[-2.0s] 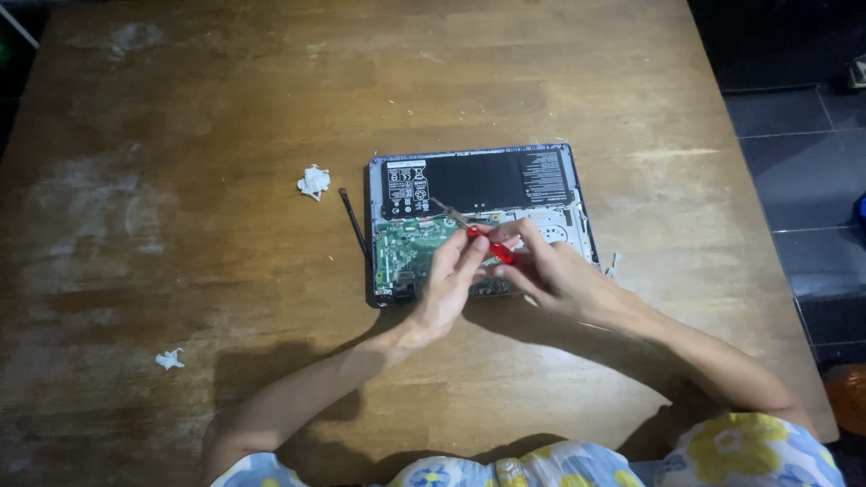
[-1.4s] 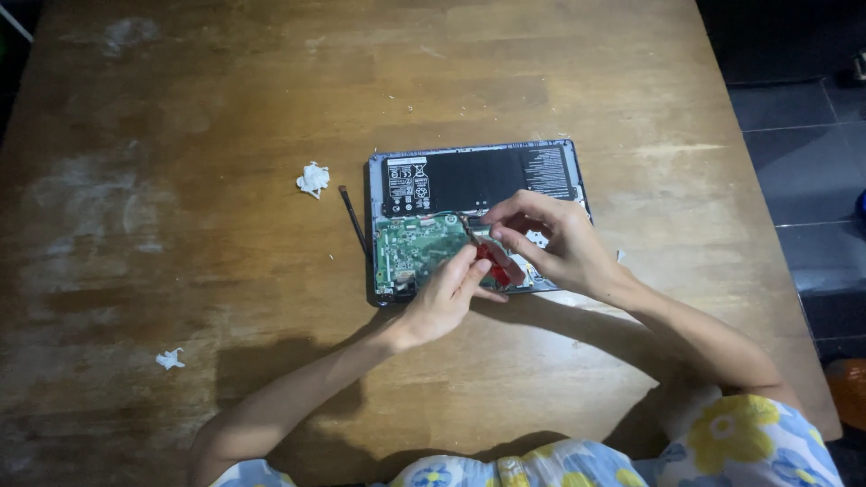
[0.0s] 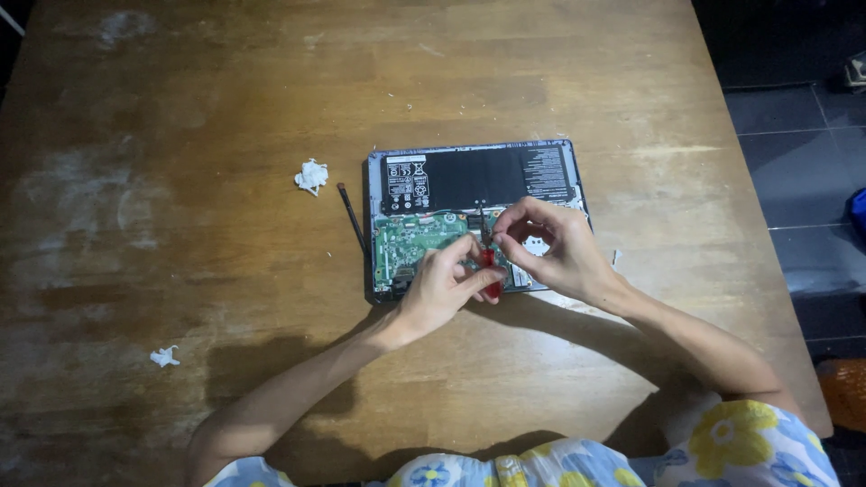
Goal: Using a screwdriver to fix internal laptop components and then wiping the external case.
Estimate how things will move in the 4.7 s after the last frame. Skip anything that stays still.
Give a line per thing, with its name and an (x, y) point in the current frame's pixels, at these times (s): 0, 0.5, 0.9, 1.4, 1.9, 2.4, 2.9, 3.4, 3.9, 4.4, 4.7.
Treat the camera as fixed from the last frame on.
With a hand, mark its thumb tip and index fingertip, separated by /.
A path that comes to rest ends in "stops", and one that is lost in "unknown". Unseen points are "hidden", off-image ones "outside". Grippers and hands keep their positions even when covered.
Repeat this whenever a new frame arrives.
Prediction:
left hand: (502, 276)/(492, 272) (501, 279)/(482, 271) (496, 276)/(476, 271) (499, 281)/(476, 273) (497, 282)/(471, 276) (492, 273)/(475, 277) (475, 261)/(465, 271) (478, 263)/(465, 277) (476, 262)/(463, 280) stops
right hand: (496, 244)/(495, 235) (497, 237)/(497, 229) (495, 239)/(496, 233) (502, 243)/(499, 234) (499, 245)/(499, 242) (501, 245)/(507, 247) (520, 240)/(527, 241) (517, 236)/(521, 233) (520, 239)/(523, 233) (517, 238)/(516, 238) (519, 246)/(520, 242)

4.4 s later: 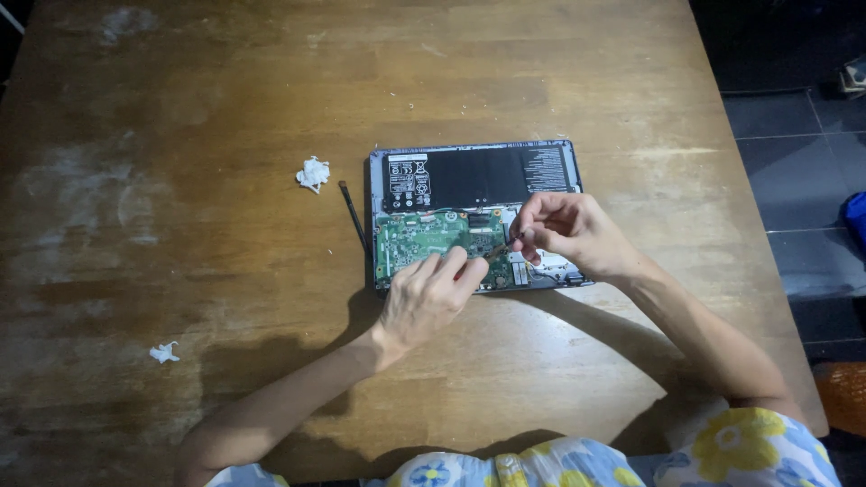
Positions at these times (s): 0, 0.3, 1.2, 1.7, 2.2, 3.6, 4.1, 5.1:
red-handled screwdriver: (487, 257) (486, 256) (479, 240) (511, 216) (481, 197) (464, 206) (473, 201) hidden
left hand: (471, 257)/(461, 277) (473, 257)/(460, 276) (481, 239)/(484, 248) (528, 296)/(524, 296) (503, 300)/(496, 251) stops
right hand: (520, 237)/(518, 236) (521, 244)/(522, 240) (486, 281)/(486, 254) (528, 230)/(523, 218) (483, 201)/(473, 191) (464, 206)/(469, 199) (477, 188)/(485, 191) (468, 197)/(465, 197)

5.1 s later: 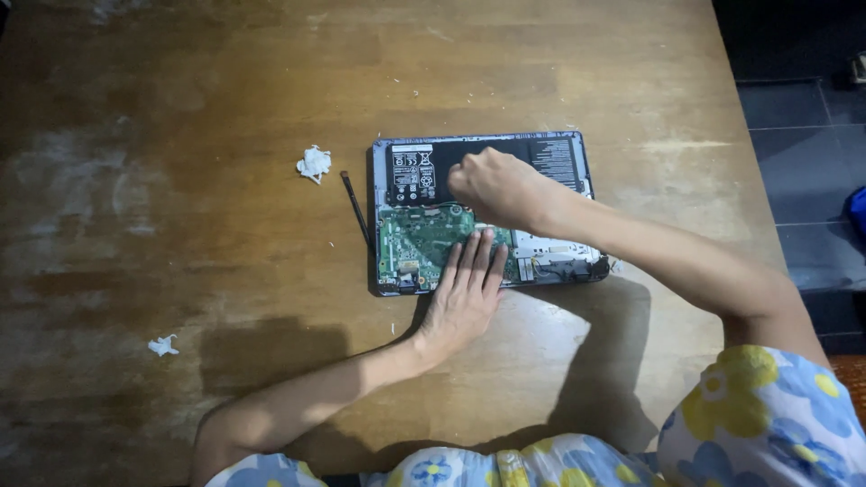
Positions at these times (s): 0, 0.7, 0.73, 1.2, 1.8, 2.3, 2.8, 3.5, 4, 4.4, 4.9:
left hand: (507, 291)/(506, 246) (504, 290)/(504, 247) (504, 290)/(504, 247) (504, 290)/(504, 246) (505, 290)/(505, 247) (505, 291)/(505, 246) (506, 291)/(506, 246) (505, 292)/(504, 247) (506, 292)/(506, 248) (506, 291)/(505, 248) (483, 277)/(507, 245)
right hand: (474, 189)/(471, 189) (471, 179)/(482, 186) (474, 178)/(480, 184) (490, 190)/(490, 187) (477, 198)/(493, 192) (480, 193)/(490, 192) (471, 203)/(479, 194) (473, 191)/(470, 182) (482, 190)/(474, 185) (486, 195)/(478, 169) (499, 186)/(504, 177)

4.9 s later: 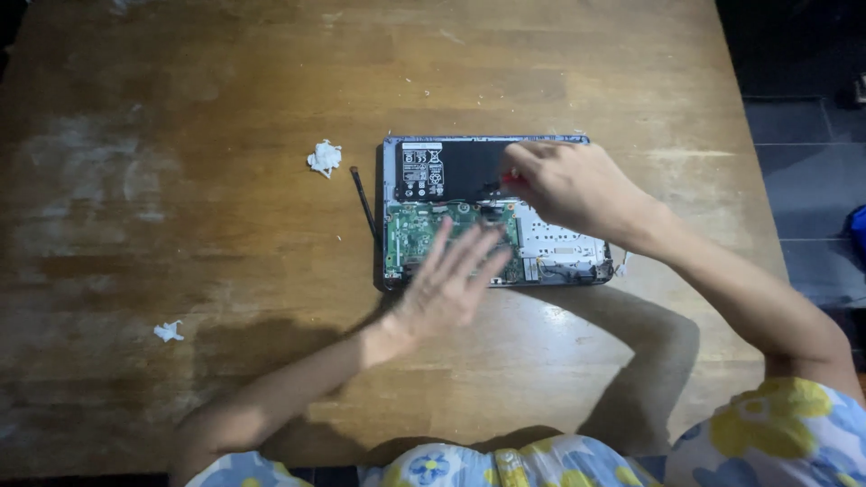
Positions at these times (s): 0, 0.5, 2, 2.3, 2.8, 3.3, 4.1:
red-handled screwdriver: (506, 181) (407, 155) (327, 207) (342, 213) stops
thin black brush: (365, 204) (365, 204) (376, 175) (380, 194) (374, 198) (366, 189) (347, 197)
left hand: (489, 274)/(515, 242) (427, 162)/(444, 157) (340, 210)/(327, 225) (352, 217)/(332, 230) stops
right hand: (509, 183)/(515, 175) (431, 190)/(427, 187) (383, 187)/(385, 177) (384, 208)/(387, 208) (382, 212)/(383, 213) (376, 208)/(384, 211) (360, 209)/(363, 208)

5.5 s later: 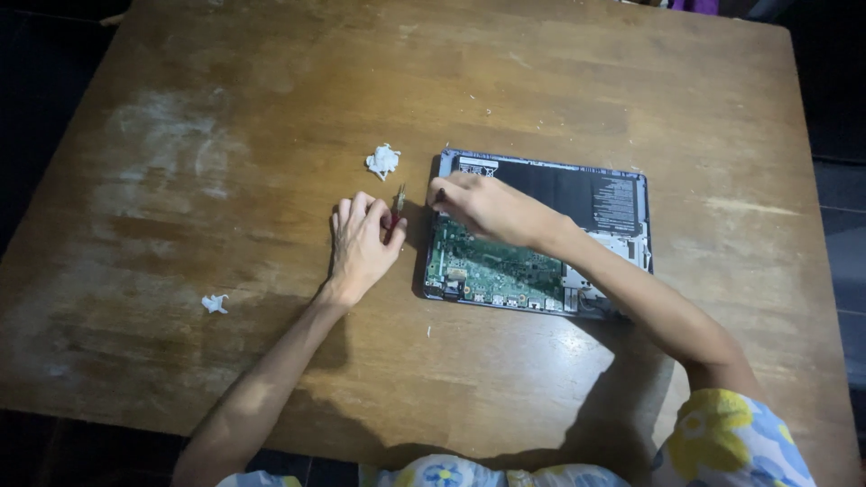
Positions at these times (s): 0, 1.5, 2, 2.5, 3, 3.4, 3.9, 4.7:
thin black brush: (438, 199) (450, 175) (439, 158) (460, 139) (461, 140) (461, 143) (455, 140) (428, 131)
left hand: (405, 224)/(383, 227) (433, 250)/(429, 240) (434, 252)/(441, 234) stops
right hand: (438, 206)/(439, 206) (445, 177)/(453, 187) (435, 161)/(444, 162) (456, 135)/(460, 142) (455, 141)/(459, 144) (460, 154)/(459, 155) (455, 142)/(456, 144) (424, 136)/(435, 141)

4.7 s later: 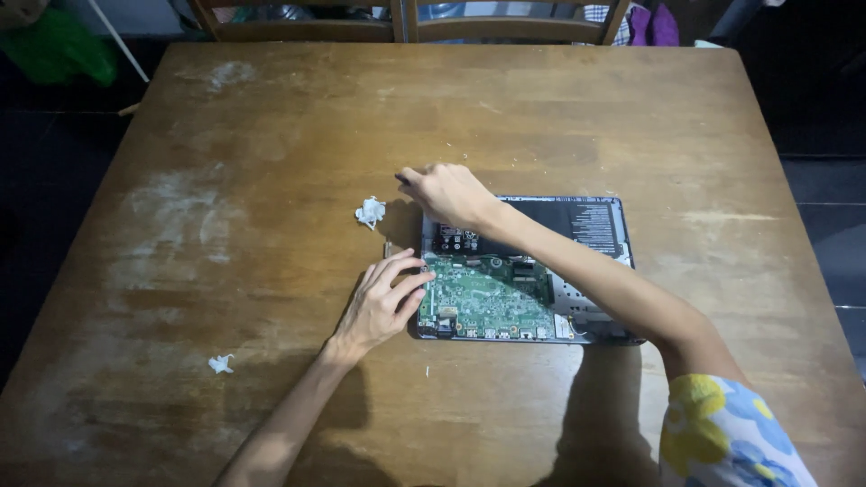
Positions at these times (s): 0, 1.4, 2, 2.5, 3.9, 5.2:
thin black brush: (406, 183) (466, 177) (492, 178) (505, 183) (534, 172) (550, 170)
left hand: (424, 292)/(433, 276) (425, 289)/(435, 275) (425, 290)/(435, 274) (483, 326)/(489, 304) (500, 342)/(542, 319) (500, 340)/(543, 318)
right hand: (402, 187)/(413, 190) (462, 181)/(466, 185) (488, 188)/(495, 193) (498, 188)/(494, 189) (528, 175)/(529, 182) (545, 176)/(561, 184)

